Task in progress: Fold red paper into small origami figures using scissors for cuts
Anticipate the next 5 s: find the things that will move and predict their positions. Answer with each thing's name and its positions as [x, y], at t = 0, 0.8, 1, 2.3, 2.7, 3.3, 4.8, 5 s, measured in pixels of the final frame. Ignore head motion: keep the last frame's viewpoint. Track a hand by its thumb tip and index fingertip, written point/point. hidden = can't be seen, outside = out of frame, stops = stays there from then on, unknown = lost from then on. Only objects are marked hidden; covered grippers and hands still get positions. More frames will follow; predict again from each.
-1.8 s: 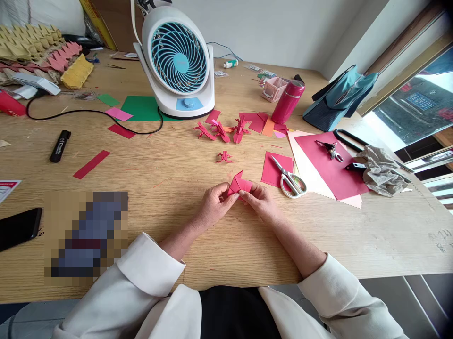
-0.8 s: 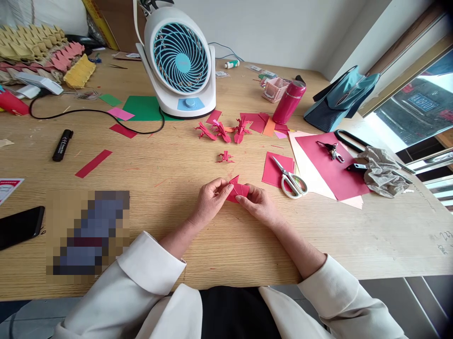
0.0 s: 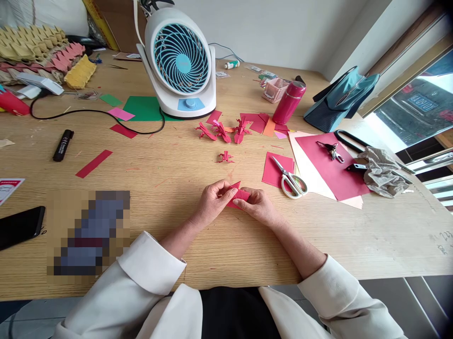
left hand: [237, 189]/[228, 198] [233, 182]/[228, 191] [233, 182]/[228, 189] [236, 196]/[231, 200] [236, 190]/[232, 189] [236, 186]/[234, 189] [237, 194]/[236, 193] [236, 193]/[235, 175]
right hand: [233, 201]/[236, 203] [233, 206]/[245, 207] [233, 205]/[245, 208] [238, 192]/[242, 197] [241, 189]/[245, 194] [245, 185]/[250, 192] [243, 188]/[245, 192] [244, 186]/[247, 189]

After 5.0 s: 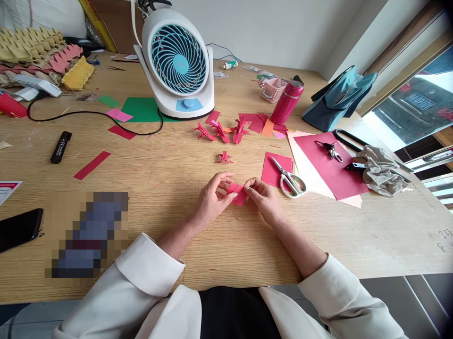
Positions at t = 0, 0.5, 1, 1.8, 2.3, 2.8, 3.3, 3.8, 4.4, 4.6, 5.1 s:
partly folded red origami paper: [237, 194] [242, 198] [235, 191] [230, 192] [229, 198] [233, 201] [233, 203] [230, 197] [233, 203] stops
left hand: [234, 194]/[233, 175] [235, 198]/[247, 195] [228, 190]/[232, 191] [228, 192]/[227, 196] [226, 195]/[224, 197] [228, 198]/[233, 205] [231, 205]/[237, 202] [227, 208]/[239, 200] [231, 200]/[234, 202] stops
right hand: [243, 186]/[246, 189] [245, 185]/[247, 186] [242, 186]/[243, 191] [241, 199]/[239, 201] [241, 198]/[239, 200] [242, 198]/[241, 201] [240, 202]/[239, 203] [242, 204]/[239, 208] [244, 202]/[243, 206] [244, 201]/[244, 205] [244, 198]/[245, 203]

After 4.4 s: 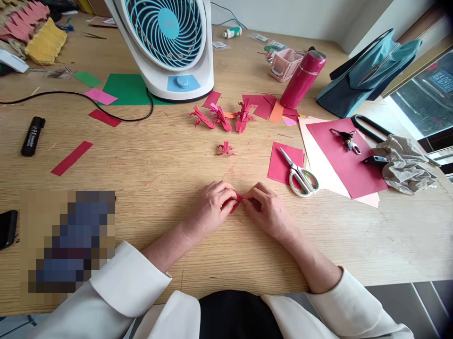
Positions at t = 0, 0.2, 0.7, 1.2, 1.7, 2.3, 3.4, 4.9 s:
left hand: [234, 200]/[237, 202] [233, 198]/[235, 200] [235, 198]/[234, 200] [233, 197]/[233, 200] [234, 198]/[233, 199] [235, 197]/[233, 199] [230, 197]/[237, 200] [237, 210]/[233, 205]
right hand: [248, 201]/[247, 206] [248, 201]/[248, 206] [248, 197]/[249, 203] [247, 198]/[248, 203] [250, 202]/[241, 201] [249, 208]/[242, 208] [252, 208]/[248, 209] [254, 193]/[252, 201]

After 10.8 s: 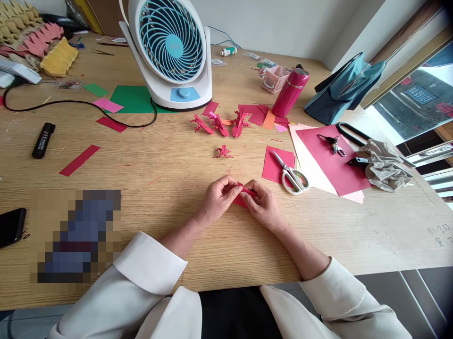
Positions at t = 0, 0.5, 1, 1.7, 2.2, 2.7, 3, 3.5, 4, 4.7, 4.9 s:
left hand: [243, 187]/[238, 191] [239, 189]/[242, 185] [244, 190]/[243, 190] [245, 192]/[238, 195] [244, 191]/[239, 189] [241, 189]/[243, 190] [239, 189]/[248, 187] [236, 188]/[250, 184] [235, 188]/[250, 186] [240, 189]/[243, 190] [242, 191]/[242, 193]
right hand: [241, 193]/[245, 197] [244, 189]/[246, 196] [243, 189]/[244, 197] [241, 192]/[241, 197] [243, 189]/[242, 195] [244, 189]/[244, 196] [246, 187]/[247, 194] [248, 185]/[247, 190] [248, 185]/[247, 191] [243, 189]/[244, 195] [243, 189]/[244, 195]

